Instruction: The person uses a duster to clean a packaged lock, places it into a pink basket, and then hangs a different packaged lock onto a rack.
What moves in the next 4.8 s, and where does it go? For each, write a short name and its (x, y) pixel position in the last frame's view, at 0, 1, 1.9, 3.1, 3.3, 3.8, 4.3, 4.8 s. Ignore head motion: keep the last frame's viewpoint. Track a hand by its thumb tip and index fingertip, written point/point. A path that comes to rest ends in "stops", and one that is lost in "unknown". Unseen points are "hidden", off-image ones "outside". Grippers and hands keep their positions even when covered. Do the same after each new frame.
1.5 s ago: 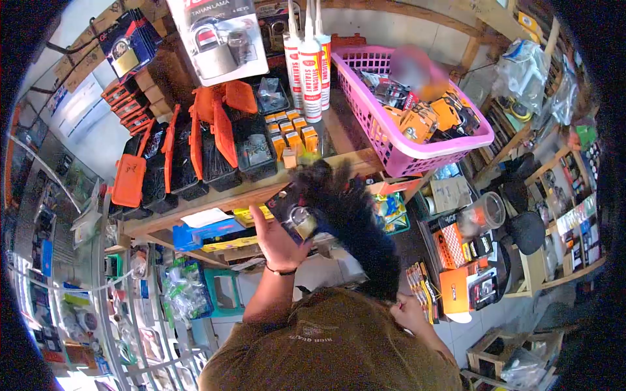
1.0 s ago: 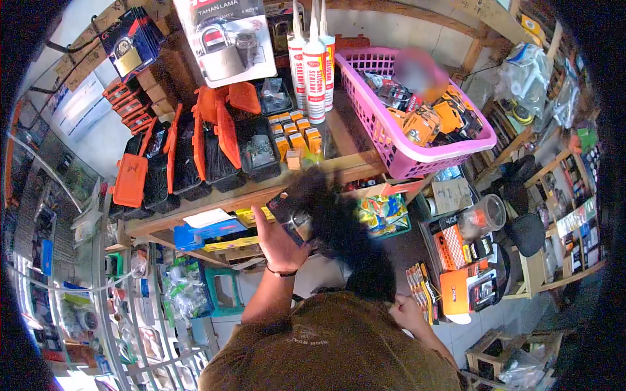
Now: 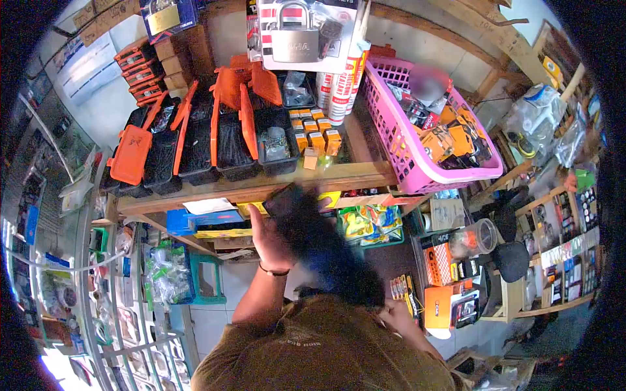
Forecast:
black feather duster with pink handle: (331, 252) (324, 259) (335, 251) (368, 240) (341, 240) (335, 247) (327, 256) (322, 257)
brass padlock in dark blue pack: (279, 205) (316, 218) (296, 211) (329, 221) (302, 210) (308, 211) (313, 212) (297, 215)
left hand: (248, 207)/(294, 184) (271, 207)/(310, 186) (260, 208)/(315, 182) (288, 202)/(341, 180) (282, 203)/(325, 178) (262, 210)/(315, 184) (252, 208)/(313, 180) (253, 210)/(298, 180)
right hand: (374, 314)/(382, 312) (377, 319)/(386, 318) (376, 318)/(377, 312) (383, 314)/(389, 313) (383, 308)/(389, 307) stops

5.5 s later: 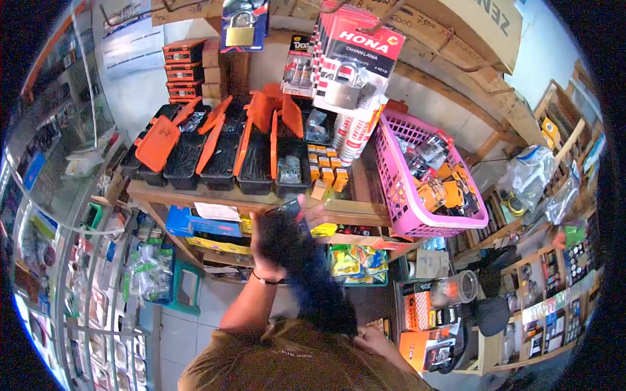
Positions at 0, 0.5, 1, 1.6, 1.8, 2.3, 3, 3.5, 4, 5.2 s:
black feather duster with pink handle: (311, 279) (309, 263) (314, 249) (288, 274) (326, 244) (363, 244) (354, 255) (331, 261) (335, 268) (321, 282)
brass padlock in dark blue pack: (293, 217) (267, 209) (263, 211) (300, 199) (310, 192) (365, 206) (393, 214) (391, 211) (383, 214) (376, 232)
left hand: (255, 210)/(302, 197) (229, 208)/(281, 189) (221, 203)/(276, 177) (252, 185)/(310, 169) (285, 174)/(336, 164) (332, 177)/(383, 169) (381, 202)/(410, 195) (367, 207)/(402, 198) (354, 207)/(391, 197) (348, 211)/(390, 195)
right hand: (355, 334)/(360, 334) (349, 319)/(351, 318) (345, 315)/(349, 316) (346, 313)/(348, 313) (356, 312)/(358, 313) (375, 314)/(375, 313) (372, 317)/(369, 312) (367, 313)/(366, 308) (374, 319)/(374, 316) (374, 319)/(379, 318)

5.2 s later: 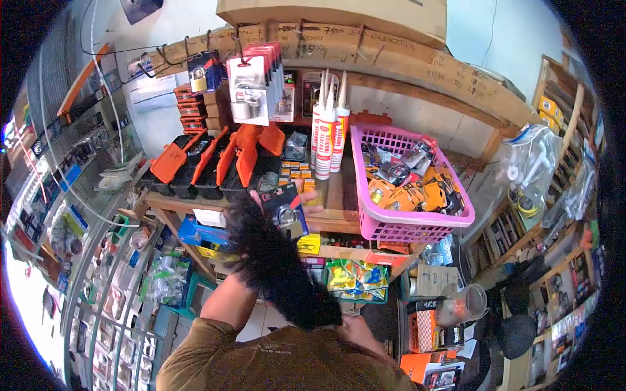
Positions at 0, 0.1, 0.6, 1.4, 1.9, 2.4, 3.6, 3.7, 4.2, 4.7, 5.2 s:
black feather duster with pink handle: (284, 279) (322, 248) (292, 263) (268, 264) (262, 273) (263, 279) (303, 262) (274, 289) (272, 288) (297, 264) (332, 206)
brass padlock in dark blue pack: (286, 212) (268, 220) (240, 217) (203, 211) (202, 220) (206, 225) (222, 237) (227, 228) (235, 229) (231, 235) (234, 235)
left hand: (253, 191)/(300, 182) (250, 195)/(294, 184) (202, 207)/(242, 189) (172, 208)/(203, 185) (175, 215)/(203, 194) (182, 218)/(208, 199) (203, 218)/(232, 204) (205, 216)/(233, 203) (211, 217)/(239, 202) (218, 213)/(240, 205) (217, 217)/(245, 213)
right hand: (336, 323)/(344, 323) (340, 320)/(347, 322) (324, 325)/(336, 327) (309, 310)/(324, 310) (310, 314)/(324, 314) (310, 323)/(324, 323) (324, 334)/(333, 335) (321, 336)/(331, 337) (324, 337)/(332, 337) (327, 332)/(332, 339) (329, 252)/(324, 259)

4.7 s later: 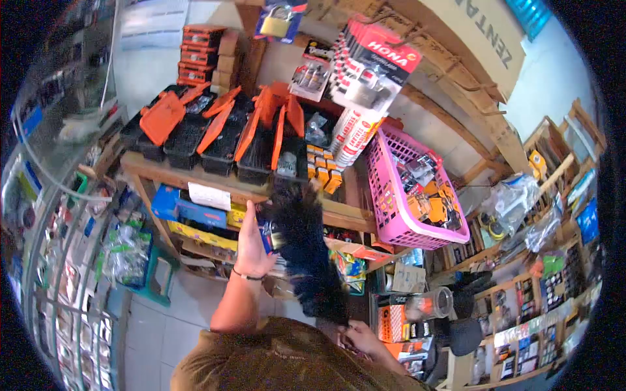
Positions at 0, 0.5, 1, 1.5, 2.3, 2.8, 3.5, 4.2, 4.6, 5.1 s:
black feather duster with pink handle: (309, 259) (359, 205) (360, 188) stops
brass padlock in dark blue pack: (267, 233) (272, 232) (245, 243) (284, 218) outside outside (288, 12) outside (269, 10) (287, 15)
left hand: (251, 202)/(281, 196) (252, 208)/(284, 205) (238, 230)/(259, 219) (282, 202)/(297, 197) outside outside outside (267, 2)/(259, 9) (228, 10)/(229, 20) (229, 87)/(240, 91)
right hand: (341, 329)/(345, 335) (356, 253)/(350, 260) (360, 228)/(362, 230) (324, 271)/(333, 226) (303, 24)/outside (309, 14)/outside (296, 40)/outside (285, 39)/outside (289, 48)/(286, 1) (322, 280)/(321, 264)

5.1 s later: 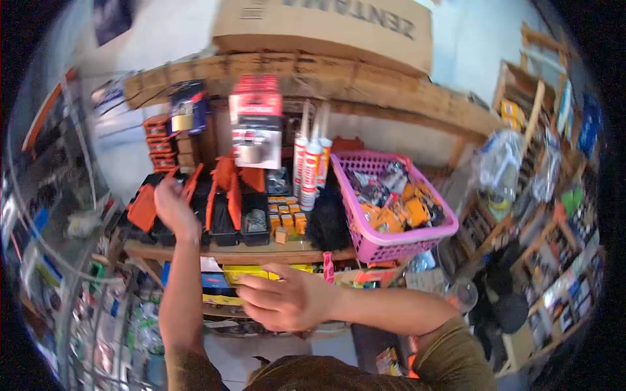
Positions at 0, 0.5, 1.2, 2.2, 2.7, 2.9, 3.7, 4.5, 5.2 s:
black feather duster with pink handle: (328, 223) (328, 223) (328, 223) (328, 223) (328, 223) (328, 223) (328, 223) (329, 227) (345, 296)
brass padlock in dark blue pack: hidden hidden hidden (384, 227) (385, 220) (388, 218) (319, 299) (279, 329) (314, 272)
left hand: (170, 180)/(179, 181) (389, 212)/(390, 210) (380, 195)/(376, 198) (377, 214)/(381, 213) (380, 211)/(376, 212) (382, 210)/(377, 209) (294, 274)/(334, 282) (253, 313)/(289, 313) (299, 265)/(325, 260)
right hand: (264, 313)/(255, 300) (426, 213)/(430, 214) (387, 235)/(385, 237) (392, 219)/(387, 218) (395, 211)/(391, 212) (395, 208)/(393, 210) (333, 282)/(331, 275) (329, 257)/(320, 263) (360, 357)/(366, 365)

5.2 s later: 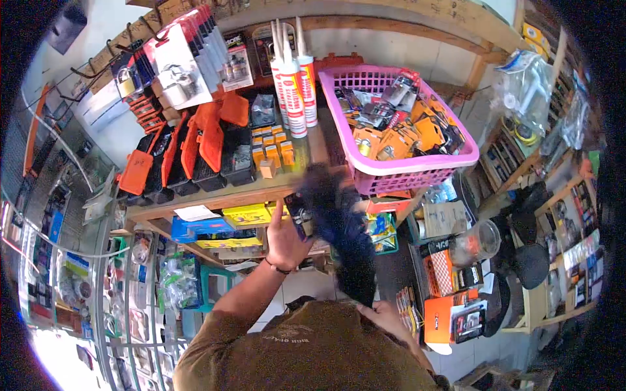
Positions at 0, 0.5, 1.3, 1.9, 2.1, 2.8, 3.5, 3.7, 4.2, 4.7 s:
black feather duster with pink handle: (344, 235) (352, 221) (338, 220) (295, 260) (342, 210) (311, 241) (273, 264) (287, 256) (278, 250) (275, 245)
brass padlock in dark blue pack: (298, 210) (304, 203) (296, 202) (284, 205) (280, 211) (264, 222) (256, 214) (254, 210) (223, 232) (209, 243)
left hand: (279, 204)/(311, 195) (269, 193)/(310, 182) (261, 189)/(306, 176) (252, 201)/(292, 184) (242, 202)/(291, 186) (248, 207)/(289, 193) (220, 207)/(267, 190) (215, 204)/(255, 187) (194, 222)/(230, 200) (184, 236)/(210, 211)
right hand: (360, 309)/(367, 316) (361, 296)/(368, 302) (357, 296)/(362, 296) (357, 298)/(365, 299) (358, 296)/(364, 299) (358, 304)/(365, 304) (338, 306)/(351, 305) (340, 304)/(348, 305) (323, 306)/(338, 310) (316, 303)/(336, 309)

